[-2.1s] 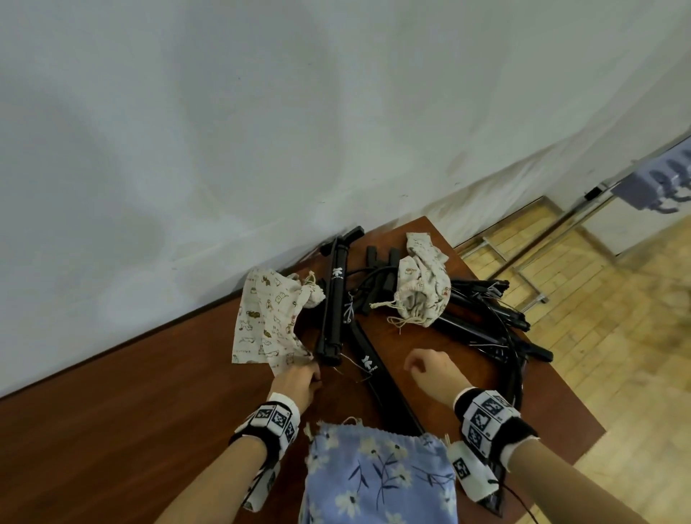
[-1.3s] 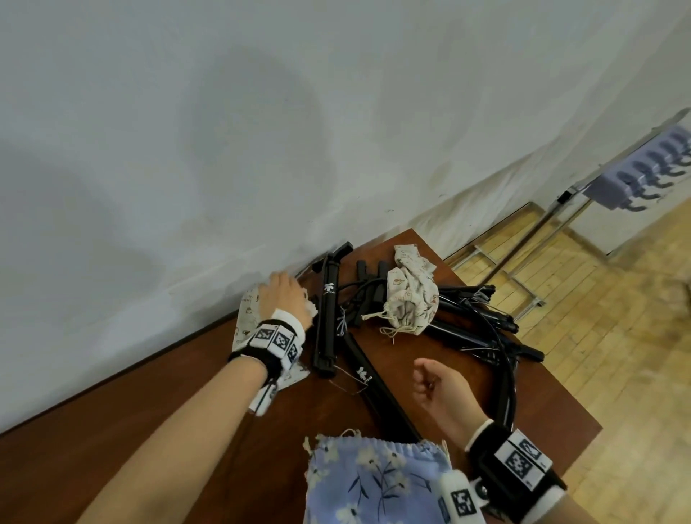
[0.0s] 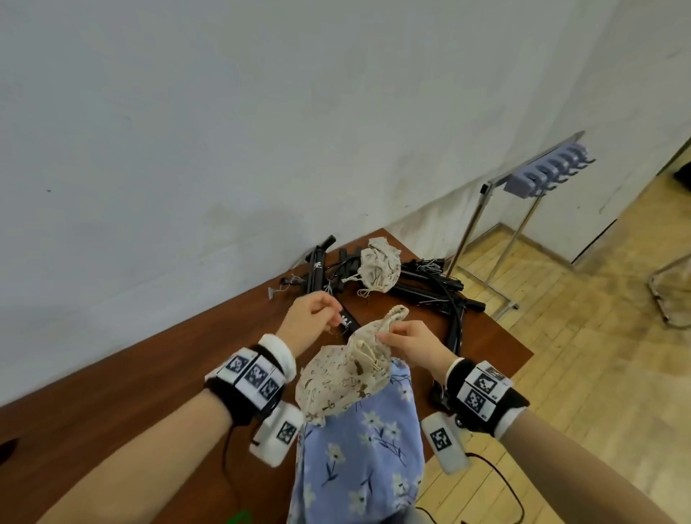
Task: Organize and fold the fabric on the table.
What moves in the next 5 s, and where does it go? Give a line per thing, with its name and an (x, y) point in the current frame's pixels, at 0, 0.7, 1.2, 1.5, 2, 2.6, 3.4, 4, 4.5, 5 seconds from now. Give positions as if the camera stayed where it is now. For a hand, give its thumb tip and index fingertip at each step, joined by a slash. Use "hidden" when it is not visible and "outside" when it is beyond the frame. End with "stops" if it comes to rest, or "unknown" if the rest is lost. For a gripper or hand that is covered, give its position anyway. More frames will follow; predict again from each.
cream printed drawstring bag: (343, 373) (354, 378) (362, 400) (347, 408) (345, 395) (347, 403) (363, 409) (361, 360) (325, 372) (359, 362)
left hand: (333, 309)/(342, 312) (335, 326)/(344, 333) (352, 359)/(372, 352) (343, 376)/(383, 343) (305, 384)/(348, 352) (327, 404)/(363, 357) (350, 424)/(372, 368) (329, 304)/(329, 314) (344, 291)/(320, 308) (336, 340)/(297, 345)
right hand: (375, 335)/(387, 348) (418, 353)/(437, 367) (384, 360)/(399, 352) (370, 379)/(354, 370) (380, 391)/(375, 377) (371, 401)/(382, 383) (412, 391)/(398, 374) (418, 321)/(397, 320) (355, 345)/(354, 338) (424, 338)/(431, 351)

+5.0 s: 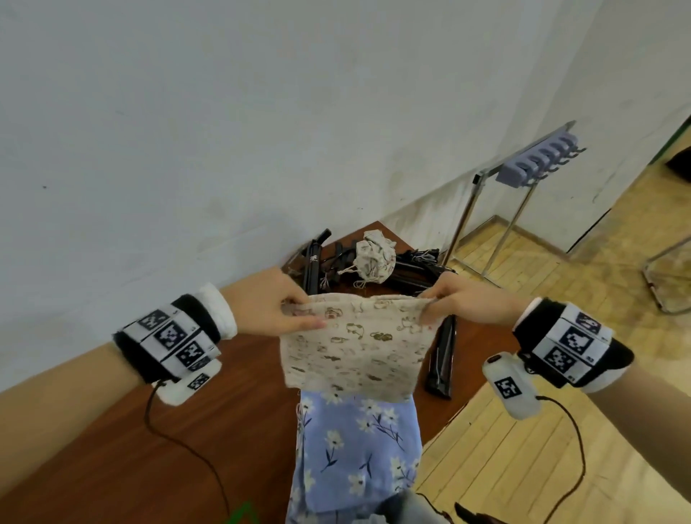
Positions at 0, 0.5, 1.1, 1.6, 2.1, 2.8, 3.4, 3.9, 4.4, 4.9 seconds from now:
cream printed drawstring bag: (354, 346) (366, 424) (361, 416) stops
cream printed drawstring bag: (375, 257) (375, 257) (375, 257) (373, 248) (411, 221) (405, 262) (402, 259) (382, 254) (333, 311) (336, 340)
left hand: (330, 322)/(293, 330) (317, 365)/(299, 371) (306, 307)/(308, 302) (280, 292)/(284, 294) (323, 264)/(332, 267) (366, 290)/(359, 292) (359, 269)/(360, 273) (340, 255)/(350, 252) (265, 294)/(271, 293) (300, 357)/(296, 355)
right hand: (415, 320)/(422, 332) (406, 355)/(400, 364) (386, 280)/(375, 275) (380, 261)/(380, 263) (431, 213)/(424, 207) (419, 275)/(421, 264) (403, 273)/(401, 255) (356, 264)/(344, 238) (390, 297)/(357, 292) (358, 312)/(363, 320)

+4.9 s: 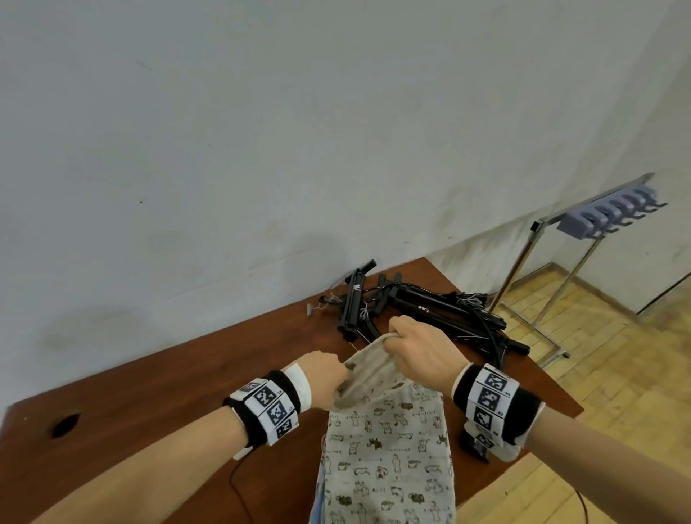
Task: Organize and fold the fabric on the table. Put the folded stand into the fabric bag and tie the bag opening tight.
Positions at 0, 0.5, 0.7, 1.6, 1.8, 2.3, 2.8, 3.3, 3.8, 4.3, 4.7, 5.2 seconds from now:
cream printed drawstring bag: (370, 375) (379, 358) (374, 356) (375, 365) (382, 363) (392, 351) (394, 499) (390, 441) stops
black folded stand with T-handle: (353, 300) (353, 300) (353, 300) (353, 300) (353, 300) (353, 300) (353, 300) (353, 300) (356, 294) (362, 264) (387, 275) (400, 325)
left hand: (335, 388)/(331, 385) (331, 376)/(331, 383) (331, 354)/(330, 364) (358, 392)/(340, 351) (350, 388)/(339, 358) (351, 333)/(346, 304) (340, 440)/(348, 425) (345, 351)/(343, 344) (363, 317)/(342, 315) (365, 297)/(359, 280) (358, 322)/(361, 302) (341, 349)/(348, 338)
right hand: (398, 352)/(402, 360) (426, 361)/(408, 339) (425, 377)/(407, 357) (425, 386)/(401, 362) (441, 373)/(416, 369) (446, 346)/(443, 369) (437, 435)/(447, 451) (429, 372)/(430, 358) (409, 330)/(402, 324) (401, 306)/(394, 298) (465, 248)/(483, 210) (475, 284)/(507, 316)

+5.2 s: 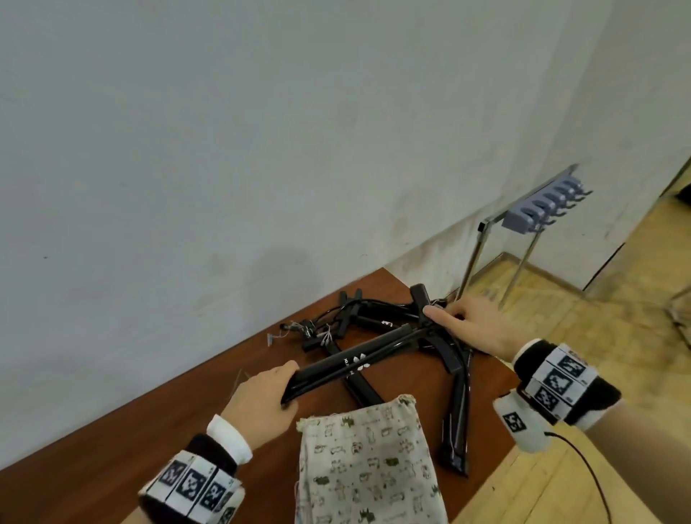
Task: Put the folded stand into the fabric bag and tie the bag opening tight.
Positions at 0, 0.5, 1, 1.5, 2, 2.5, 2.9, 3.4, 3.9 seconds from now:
cream printed drawstring bag: (367, 467) (367, 467) (367, 467) (367, 467) (367, 467) (380, 517) outside (369, 506) (371, 507)
black folded stand with T-handle: (356, 359) (379, 360) (410, 329) (432, 356) (445, 382) (468, 353) (409, 454) (449, 461) (463, 464)
left hand: (297, 394)/(303, 380) (322, 407)/(325, 400) (394, 393)/(382, 366) (367, 376)/(357, 386) (333, 418)/(314, 432) (360, 422)/(357, 435) (324, 433)/(317, 432) (319, 422)/(304, 421) (312, 428)/(307, 440)
right hand: (426, 305)/(462, 334) (461, 279)/(454, 315) (385, 305)/(413, 290) (433, 306)/(436, 310) (455, 331)/(447, 332) (489, 308)/(480, 306) (425, 383)/(415, 390) (463, 392)/(444, 399) (471, 390)/(454, 400)

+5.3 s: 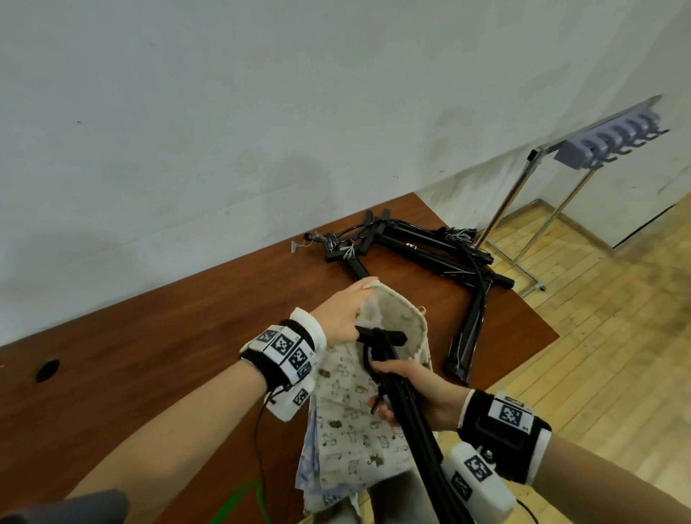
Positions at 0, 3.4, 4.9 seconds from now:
cream printed drawstring bag: (367, 384) (396, 330) (403, 313)
black folded stand with T-handle: (413, 421) (428, 272) (414, 270)
left hand: (360, 328)/(378, 284) (422, 288)/(437, 264) (423, 247)/(408, 249)

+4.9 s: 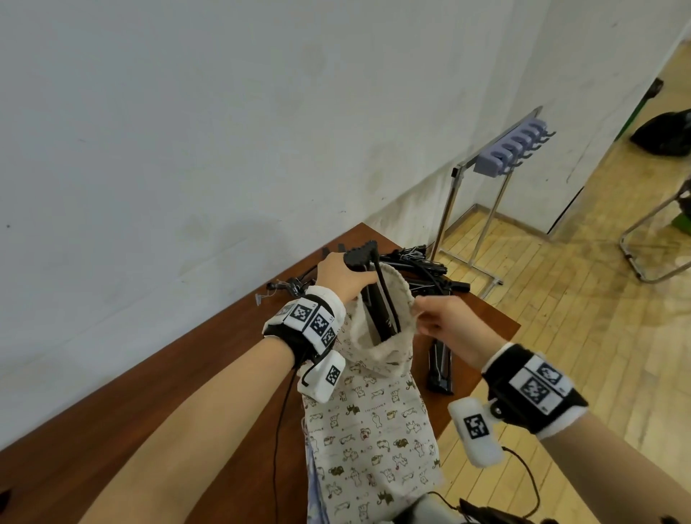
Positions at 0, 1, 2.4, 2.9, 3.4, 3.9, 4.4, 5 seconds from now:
cream printed drawstring bag: (373, 340) (367, 332) (375, 309) (374, 319) (369, 338) (242, 370) (248, 440) (270, 416)
black folded stand with T-handle: (374, 297) (371, 277) (378, 259) (380, 272) (359, 283) (252, 344) (261, 394) hidden
left hand: (377, 275)/(364, 280) (333, 299)/(331, 302) (366, 221)/(365, 233) (385, 222)/(391, 218) (387, 305)/(379, 278) (297, 294)/(283, 292) (283, 361)/(261, 345) (312, 349)/(299, 317)
right hand: (413, 307)/(407, 317) (356, 273)/(369, 213) (378, 225)/(375, 241) (376, 237)/(378, 250) (364, 252)/(352, 244) (397, 257)/(391, 265) (377, 342)/(373, 336) (371, 348)/(367, 342)

